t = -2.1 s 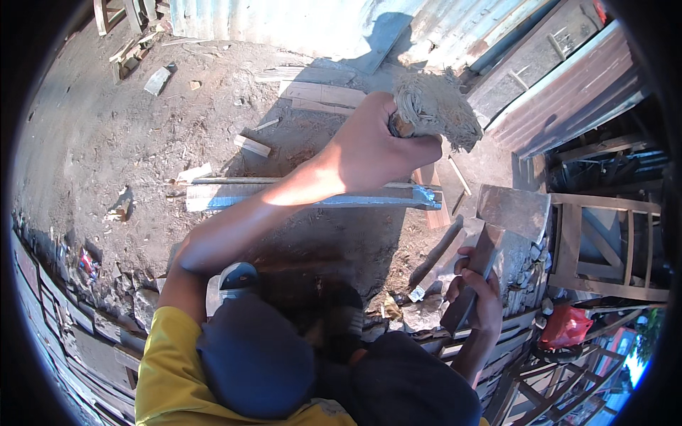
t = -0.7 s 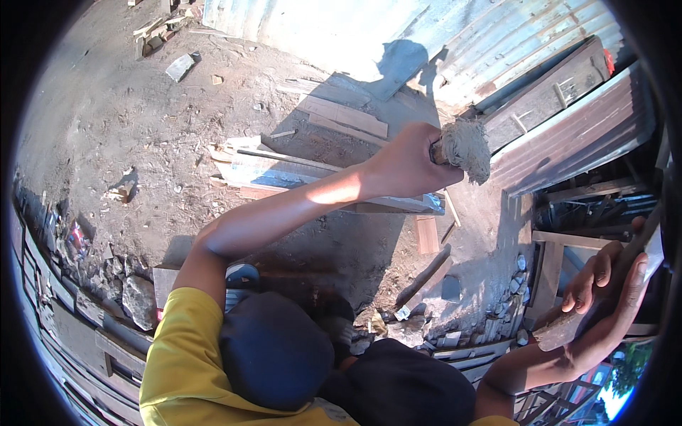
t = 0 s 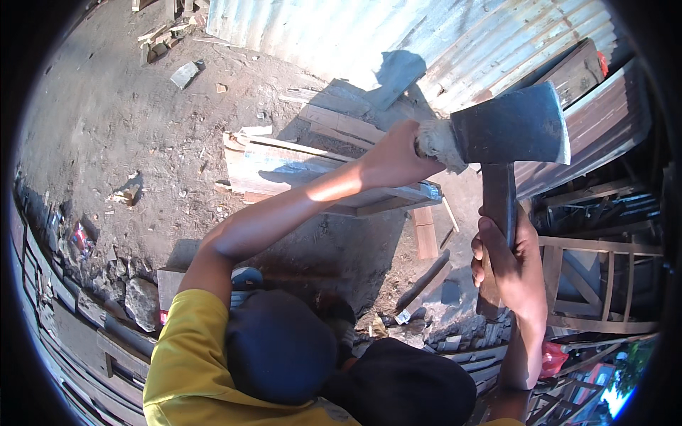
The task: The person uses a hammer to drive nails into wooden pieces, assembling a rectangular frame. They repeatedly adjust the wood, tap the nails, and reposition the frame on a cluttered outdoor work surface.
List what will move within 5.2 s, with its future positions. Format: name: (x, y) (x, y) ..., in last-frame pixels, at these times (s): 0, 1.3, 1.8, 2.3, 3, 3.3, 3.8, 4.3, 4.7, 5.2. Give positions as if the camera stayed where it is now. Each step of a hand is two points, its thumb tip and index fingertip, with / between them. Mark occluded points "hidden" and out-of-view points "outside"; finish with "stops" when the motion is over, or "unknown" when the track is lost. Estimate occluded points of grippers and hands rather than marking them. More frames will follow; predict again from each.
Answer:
hatchet with wooden handle: (499, 160) (485, 162) (502, 141) (594, 134) (421, 258) (372, 296) (383, 295) (396, 293) stops
chisel with frayed handle: (435, 144) hidden (427, 114) (432, 123) (417, 151) (408, 167) (416, 160) (416, 160) (408, 112) (407, 157)
three-sided wooden frame: (357, 198) (357, 198) (357, 198) (357, 198) (357, 198) (357, 198) (377, 210) (352, 188) (353, 190) (346, 195)
plywood panel: (304, 151) (304, 151) (304, 151) (304, 151) (304, 151) (304, 151) (304, 151) (322, 194) (322, 198) (325, 208)
left hand: (443, 161)/(441, 147) (446, 142)/(448, 130) (437, 138)/(435, 129) (437, 141)/(433, 135) (420, 170)/(400, 160) (409, 187)/(368, 170) (358, 137)/(317, 124) (298, 156)/(260, 152) (299, 156)/(264, 148) (293, 167)/(269, 160)
right hand: (493, 220)/(490, 208) (487, 227)/(477, 239) (494, 188)/(488, 204) (574, 147)/(556, 154) (415, 274)/(409, 284) (366, 299)/(372, 309) (275, 161)/(253, 165) (449, 197)/(440, 186) (399, 100)/(412, 100) (431, 138)/(429, 139)

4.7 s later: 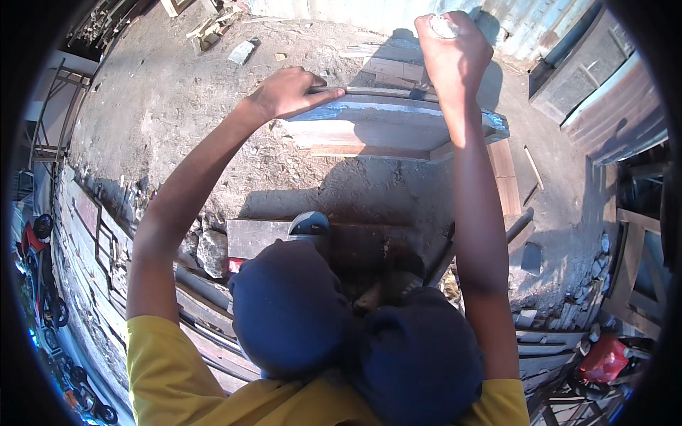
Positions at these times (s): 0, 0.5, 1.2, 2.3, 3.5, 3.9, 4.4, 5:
chisel with frayed handle: (442, 32) (468, 91) (341, 104) (585, 242) (563, 189) (565, 158) (555, 140) (539, 131)
three-sided wooden frame: (392, 111) (392, 121) (444, 157) (464, 186) (470, 184) (516, 165) stops
plywood panel: (378, 134) (384, 146) (442, 136) (431, 162) (437, 167) (464, 158) stops
left hand: (345, 92)/(315, 93) (340, 104)/(322, 104) (333, 134)/(320, 139) (323, 163)/(319, 156) (329, 179)/(321, 164) (368, 140)/(374, 119) (550, 156)/(560, 146) (536, 141)/(540, 131)
right hand: (423, 18)/(441, 18) (486, 66)/(487, 70) (343, 110)/(354, 73) (622, 231)/(629, 237) (588, 176)/(599, 179) (577, 132)/(589, 134) (577, 123)/(600, 125) (419, 272)/(436, 274)

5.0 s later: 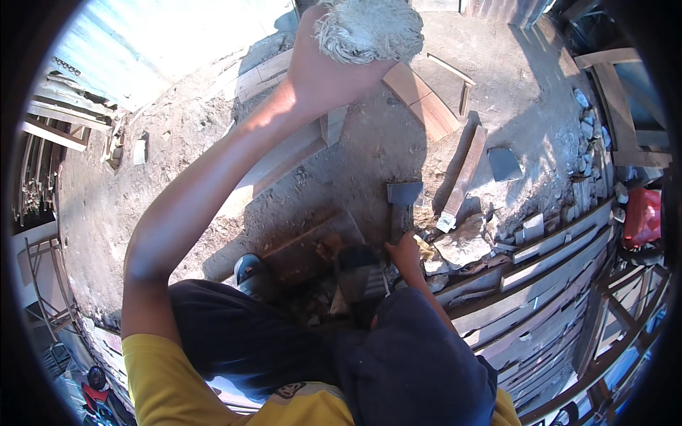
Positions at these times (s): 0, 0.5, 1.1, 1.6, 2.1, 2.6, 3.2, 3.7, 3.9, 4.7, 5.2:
hatchet with wooden handle: (402, 208) (414, 189) (404, 14) hidden (462, 124) outside (427, 189) (392, 209) stops
chisel with frayed handle: (364, 37) (375, 11) outside outside outside (425, 46) (405, 35) (413, 33) (368, 73) (494, 175) (227, 204)
three-sided wooden frame: (288, 165) (288, 165) (288, 165) (288, 165) (288, 165) (288, 165) (288, 165) (288, 165) (288, 165) (263, 206) (216, 189)
plywood panel: (277, 160) (277, 160) (277, 160) (277, 160) (277, 160) (277, 160) (277, 160) (277, 160) (272, 165) (258, 180) (230, 167)
left hand: (358, 54)/(360, 37) (402, 22)/outside (381, 7)/outside (385, 9)/outside (386, 6)/outside (444, 68)/(423, 44) (427, 60)/(403, 51) (415, 82)/(377, 46) (282, 151)/(262, 86) (214, 252)/(198, 231) (210, 238)/(190, 221)
right hand: (386, 246)/(407, 238) (404, 213)/(405, 215) (428, 132)/(440, 126) (584, 57)/(539, 54) (459, 177)/(462, 185) (537, 159)/(535, 152) (416, 225)/(422, 230) (366, 45)/outside (365, 13)/outside (598, 183)/(587, 156) (150, 187)/(139, 175)

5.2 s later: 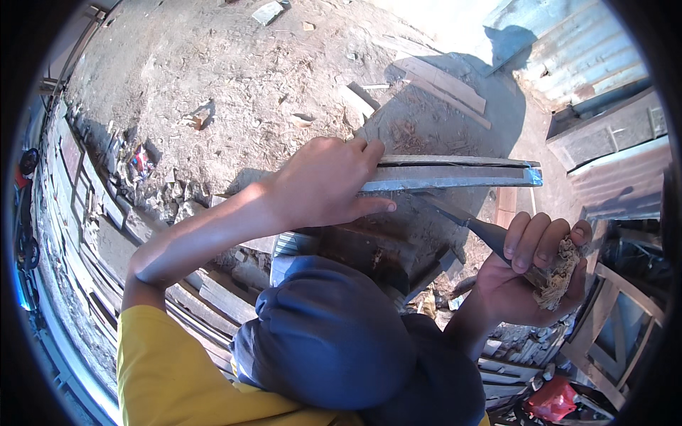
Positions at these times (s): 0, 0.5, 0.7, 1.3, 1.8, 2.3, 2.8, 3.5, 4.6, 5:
chisel with frayed handle: (497, 239) (415, 218) (397, 221) (417, 235) stops
three-sided wooden frame: (437, 178) (423, 177) (421, 171) (415, 92) (394, 66) (388, 74) (393, 76) (376, 64) stops
plywood panel: (437, 161) (420, 158) (415, 153) (436, 129) (348, 128) (366, 138) (367, 131) stops
left hand: (379, 202)/(363, 159) (292, 176)/(321, 159) (291, 162)/(322, 149) (314, 82)/(331, 103) (245, 97)/(270, 102) (289, 167)/(297, 170) (269, 164)/(268, 153) (259, 139)/(263, 135) (174, 269)/(166, 283) (183, 266)/(165, 282)
right hand: (586, 265)/(579, 231) (412, 211)/(416, 207) (392, 221)/(400, 213) (350, 70)/(341, 93) (262, 79)/(269, 94) (275, 145)/(288, 154) (291, 151)/(288, 165) (307, 139)/(287, 160) (317, 138)/(299, 155) (292, 154)/(300, 158)

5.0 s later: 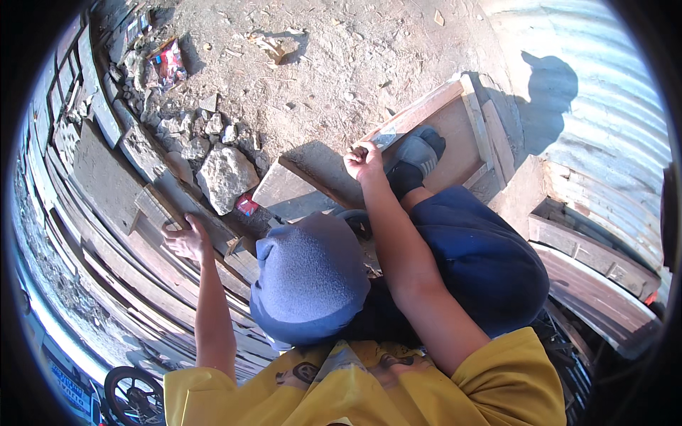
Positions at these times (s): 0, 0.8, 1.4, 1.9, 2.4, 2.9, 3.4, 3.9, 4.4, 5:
three-sided wooden frame: (476, 119) (480, 113) (487, 112) (492, 147) (514, 310) (482, 129) (471, 139) (455, 117) (439, 114) (453, 117)
left hand: (189, 212)/(162, 226) (190, 218)/(164, 229) (185, 221)/(159, 230) (184, 203)/(156, 214) (190, 180)/(169, 177) (247, 144)/(242, 131) (408, 231)/(412, 227) (503, 110)/(500, 105) (432, 90)/(427, 76) (419, 115)/(401, 119)
right hand: (360, 139)/(366, 149) (444, 150)/(458, 160) (482, 173)/(483, 182) (379, 130)/(377, 133) (519, 350)/(521, 334) (404, 218)/(399, 216) (391, 223)/(389, 227) (392, 223)/(386, 224) (380, 233)/(375, 234) (379, 236)/(374, 238)

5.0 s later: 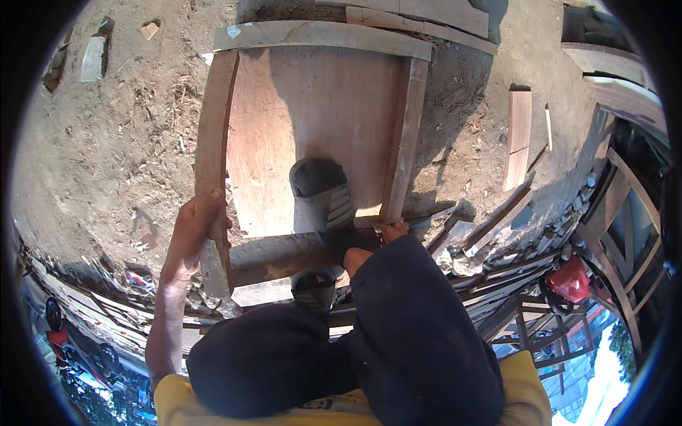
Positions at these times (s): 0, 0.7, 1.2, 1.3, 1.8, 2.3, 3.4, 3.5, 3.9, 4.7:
three-sided wooden frame: (322, 34) (320, 30) (316, 33) (321, 31) (344, 27) (378, 11) outside (234, 8) (250, 198) (489, 246)
left hand: (215, 198)/(220, 206) (187, 187)/(192, 203) (148, 194)/(170, 193) (125, 179)/(154, 175) (123, 170)/(146, 112) unknown
right hand: (376, 223)/(379, 222) (359, 217)/(360, 221) (399, 228)/(393, 236) (428, 235)/(418, 244) (493, 237)/(472, 254) (613, 176)/(578, 179) unknown

